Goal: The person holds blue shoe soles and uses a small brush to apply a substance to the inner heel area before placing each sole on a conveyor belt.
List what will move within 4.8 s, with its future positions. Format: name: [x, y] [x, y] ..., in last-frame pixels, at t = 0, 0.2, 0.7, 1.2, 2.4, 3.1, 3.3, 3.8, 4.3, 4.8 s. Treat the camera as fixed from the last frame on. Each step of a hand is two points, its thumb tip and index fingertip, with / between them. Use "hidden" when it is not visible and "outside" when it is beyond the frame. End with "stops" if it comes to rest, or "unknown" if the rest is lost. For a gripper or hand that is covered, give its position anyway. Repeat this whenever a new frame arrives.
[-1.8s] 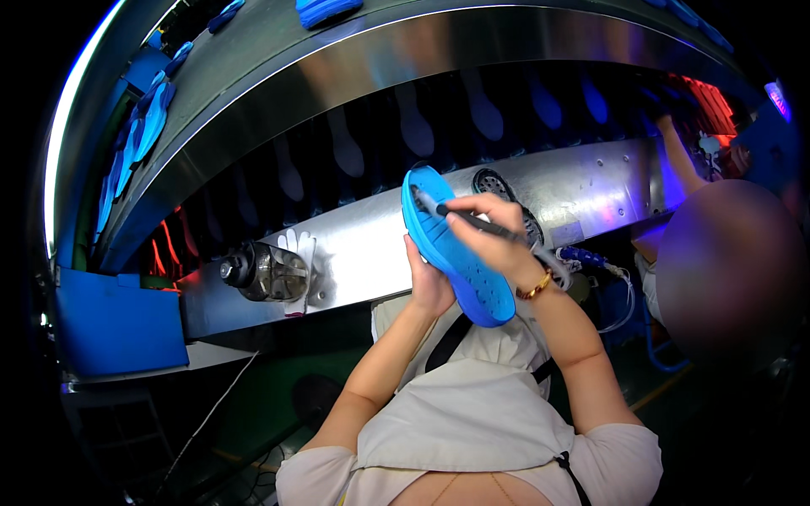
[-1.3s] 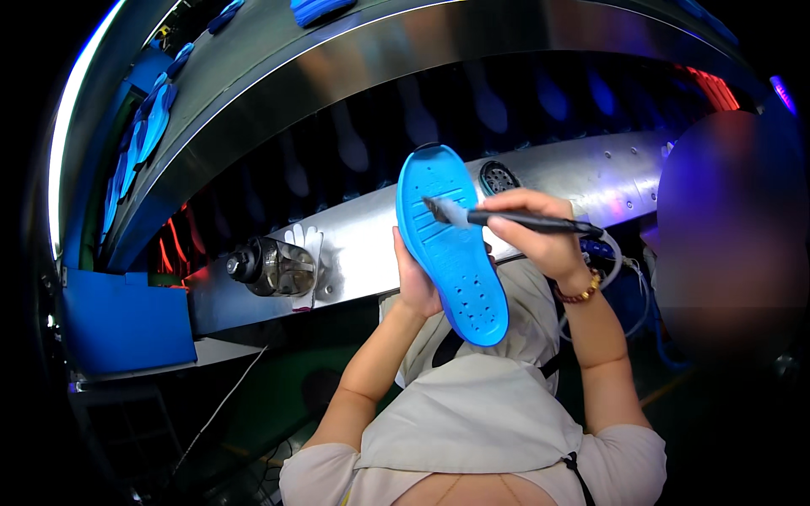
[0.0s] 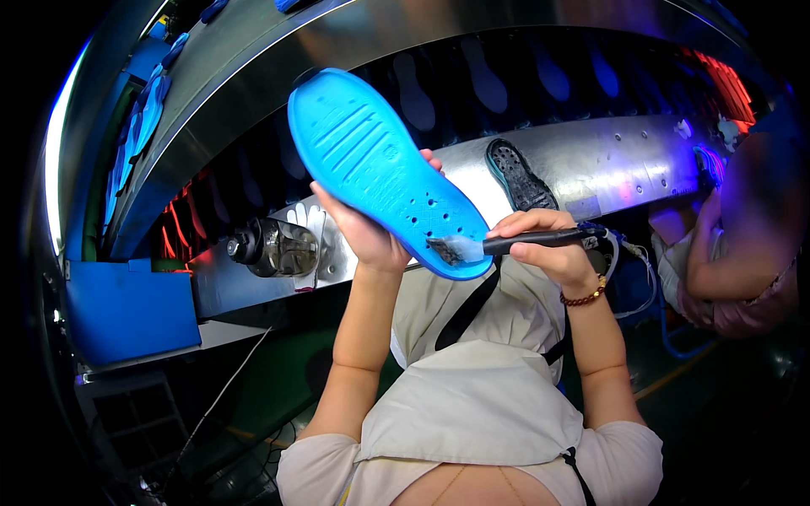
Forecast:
black-handled brush with tube: [509, 244] [497, 249] [518, 288] [529, 259] [517, 305] [534, 281] [523, 264] [514, 227] [504, 242] [519, 237]
blue shoe sole: [386, 176] [441, 153] [490, 207] [473, 236] [425, 233] [398, 207] [393, 196] [386, 149] [412, 137] [435, 127]
left hand: [309, 189]/[394, 136] [378, 203]/[444, 169] [418, 208]/[459, 204] [424, 214]/[456, 227] [342, 201]/[420, 176] [303, 183]/[397, 138] [299, 176]/[392, 131] [336, 193]/[399, 144] [359, 183]/[422, 137] [362, 162]/[419, 139]
right hand: [513, 253]/[502, 235] [499, 260]/[488, 240] [513, 300]/[498, 285] [526, 281]/[511, 270] [507, 313]/[498, 305] [522, 294]/[513, 279] [517, 282]/[509, 265] [527, 228]/[516, 218] [506, 255]/[501, 236] [510, 260]/[507, 242]

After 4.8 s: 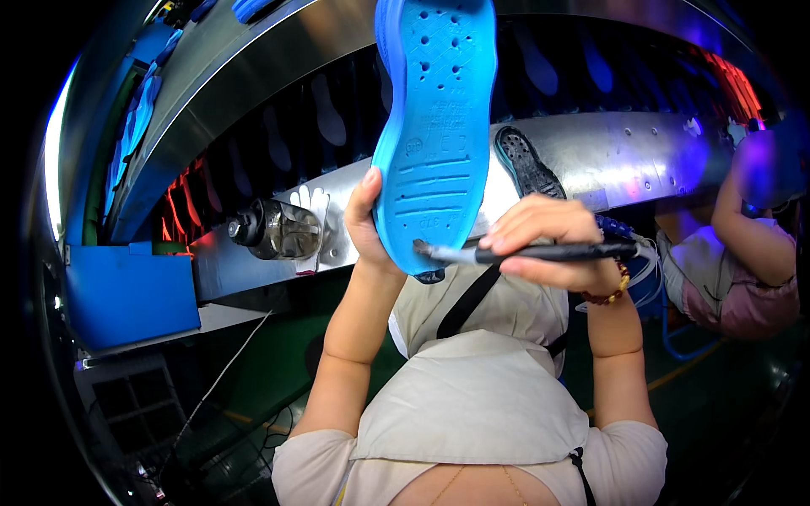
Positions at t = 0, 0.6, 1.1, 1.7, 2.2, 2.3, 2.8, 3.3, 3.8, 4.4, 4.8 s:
black-handled brush with tube: [516, 254] [539, 273] [557, 249] [546, 177] [564, 200] [562, 203] [552, 204] [540, 194] [510, 160] [520, 179] [510, 208]
blue shoe sole: [437, 129] [500, 220] [488, 229] [451, 176] [173, 21] [166, 49] stops
blue shoe sole: [254, 8] [254, 8] [254, 8] [254, 8] [254, 8] [254, 8] [237, 24] [407, 185] [474, 217] [465, 214] [456, 205]
left hand: [359, 169]/[421, 140] [454, 196]/[479, 203] [452, 210]/[463, 215] [396, 179]/[433, 174] [165, 50]/[189, 33] [214, 3]/[203, 12] [195, 58]/[203, 52] [377, 180]/[425, 168] [419, 191]/[491, 189] [402, 184]/[479, 182] [382, 180]/[466, 169]
right hand: [506, 277]/[504, 259] [528, 299]/[517, 287] [550, 266]/[537, 252] [545, 172]/[540, 169] [585, 195]/[569, 190] [578, 197]/[563, 194] [562, 196]/[550, 194] [550, 204]/[542, 181] [495, 161]/[491, 151] [503, 198]/[495, 184] [501, 224]/[490, 205]

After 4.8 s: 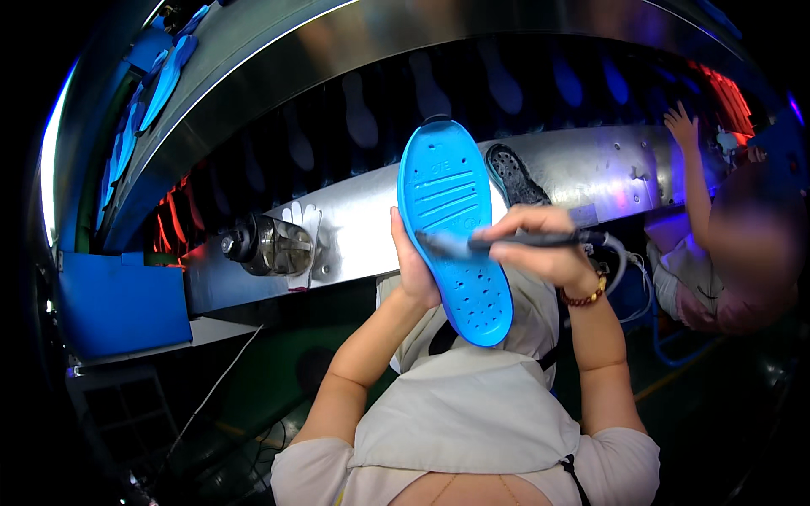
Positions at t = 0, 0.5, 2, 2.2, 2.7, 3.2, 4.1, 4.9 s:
black-handled brush with tube: [504, 242] [520, 278] [548, 293] [541, 287] [548, 233] [511, 225] [526, 250] [515, 247]
blue shoe sole: [454, 233] [406, 198] [483, 255] [477, 258] [454, 238] [456, 228] [419, 211] [432, 153]
left hand: [381, 211]/[464, 197] [327, 205]/[420, 165] [443, 227]/[474, 242] [441, 233]/[466, 245] [377, 217]/[420, 222] [397, 185]/[469, 184] [348, 179]/[427, 156] [379, 208]/[447, 164]
right hand: [495, 257]/[484, 239] [512, 293]/[500, 272] [542, 309]/[526, 298] [537, 297]/[523, 289] [546, 260]/[536, 245] [502, 234]/[496, 220] [512, 277]/[503, 259] [530, 250]/[520, 237]

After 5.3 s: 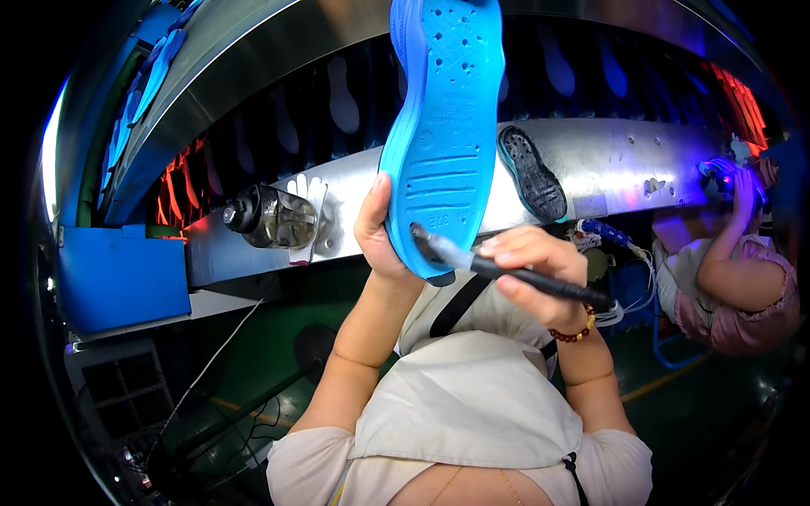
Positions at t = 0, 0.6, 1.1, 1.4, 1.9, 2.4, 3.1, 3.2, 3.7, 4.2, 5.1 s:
black-handled brush with tube: [504, 269] [508, 278] [536, 301] [541, 289] [557, 240] [560, 246] [510, 208] [507, 207] [506, 196] [555, 166] [557, 213]
blue shoe sole: [443, 134] [459, 130] [503, 220] [498, 239] [485, 232] [470, 226] [492, 190] [489, 190] [486, 188] [473, 199] [368, 83]
left hand: [377, 174]/[427, 148] [380, 164]/[433, 143] [461, 198]/[489, 204] [472, 215]/[489, 224] [457, 210]/[472, 218] [445, 205]/[456, 206] [471, 195]/[486, 191] [471, 195]/[485, 195] [467, 194]/[478, 188] [445, 185]/[473, 191] [275, 127]/[344, 94]
right hand: [499, 284]/[502, 264] [503, 296]/[502, 279] [523, 308]/[510, 302] [537, 300]/[521, 290] [550, 263]/[540, 251] [549, 259]/[539, 245] [482, 196]/[489, 215] [480, 193]/[487, 215] [485, 179]/[491, 203] [542, 160]/[539, 156] [610, 193]/[570, 198]

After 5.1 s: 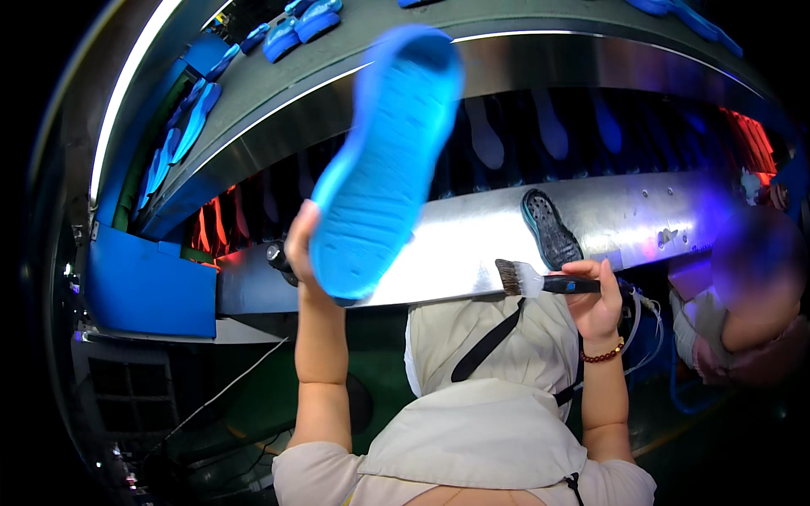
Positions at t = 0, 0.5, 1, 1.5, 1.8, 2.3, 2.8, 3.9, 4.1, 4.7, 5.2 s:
black-handled brush with tube: [552, 283] [548, 279] [550, 278] [568, 277] [590, 279] [597, 244] [622, 239] [567, 305] [573, 252] [572, 298] [576, 290]
blue shoe sole: [386, 164] [222, 92] [241, 107] stops
blue shoe sole: [319, 18] [319, 18] [313, 15] [330, 14] [362, 7] [355, 16] [358, 115] [503, 244] [521, 254] [513, 239] [478, 209]
left hand: [306, 204]/[364, 177] [223, 76]/[243, 81] [320, 26]/[292, 19] [317, 26]/[294, 42] [344, 25]/[328, 44] [357, 35]/[344, 38] [346, 204]/[375, 165] [447, 230]/[513, 221] [460, 231]/[532, 222] [454, 218]/[537, 212] [410, 213]/[497, 179]
right hand: [602, 261]/[564, 269] [590, 262]/[557, 267] [589, 266]/[559, 268] [608, 265]/[579, 266] [627, 267]/[598, 268] [601, 251]/[591, 229] [629, 242]/[622, 227] [559, 304]/[552, 287] [568, 260]/[563, 242] [570, 309]/[558, 292] [575, 298]/[567, 280]

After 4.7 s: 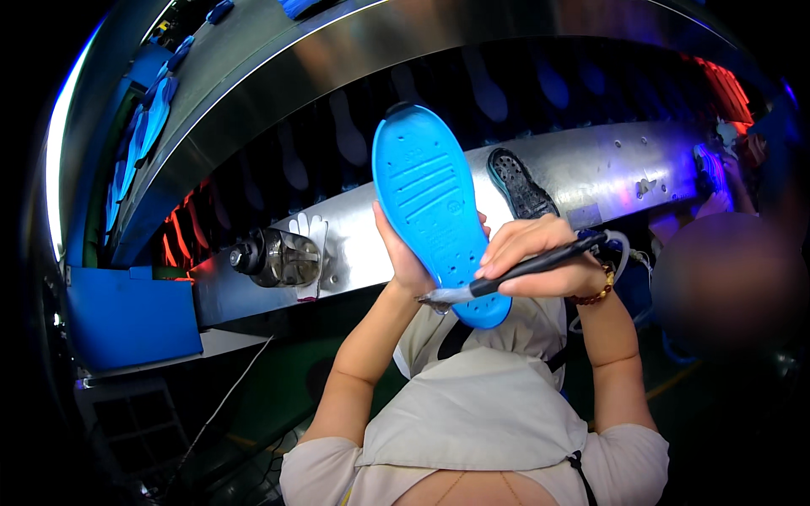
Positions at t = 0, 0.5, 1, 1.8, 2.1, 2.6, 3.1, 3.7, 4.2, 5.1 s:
black-handled brush with tube: [506, 278] [511, 268] [519, 255] [522, 295] [530, 292] [543, 248] [515, 229] [508, 268] [539, 269] [518, 257]
blue shoe sole: [438, 218] [396, 190] [385, 180] [508, 232] [493, 258] [465, 242] [452, 228] [447, 232] [402, 204] [442, 148]
left hand: [371, 202]/[462, 187] [323, 203]/[414, 156] [305, 193]/[400, 141] [450, 222]/[490, 217] [468, 242]/[492, 241] [403, 220]/[442, 225] [393, 190]/[461, 178] [380, 192]/[457, 172] [320, 187]/[401, 145] [391, 183]/[434, 158]
right hand: [505, 290]/[491, 274] [511, 276]/[500, 258] [526, 267]/[515, 252] [522, 315]/[509, 301] [530, 310]/[513, 298] [539, 268]/[529, 249] [504, 239]/[497, 222] [498, 278]/[491, 263] [535, 289]/[526, 272] [514, 268]/[506, 249]

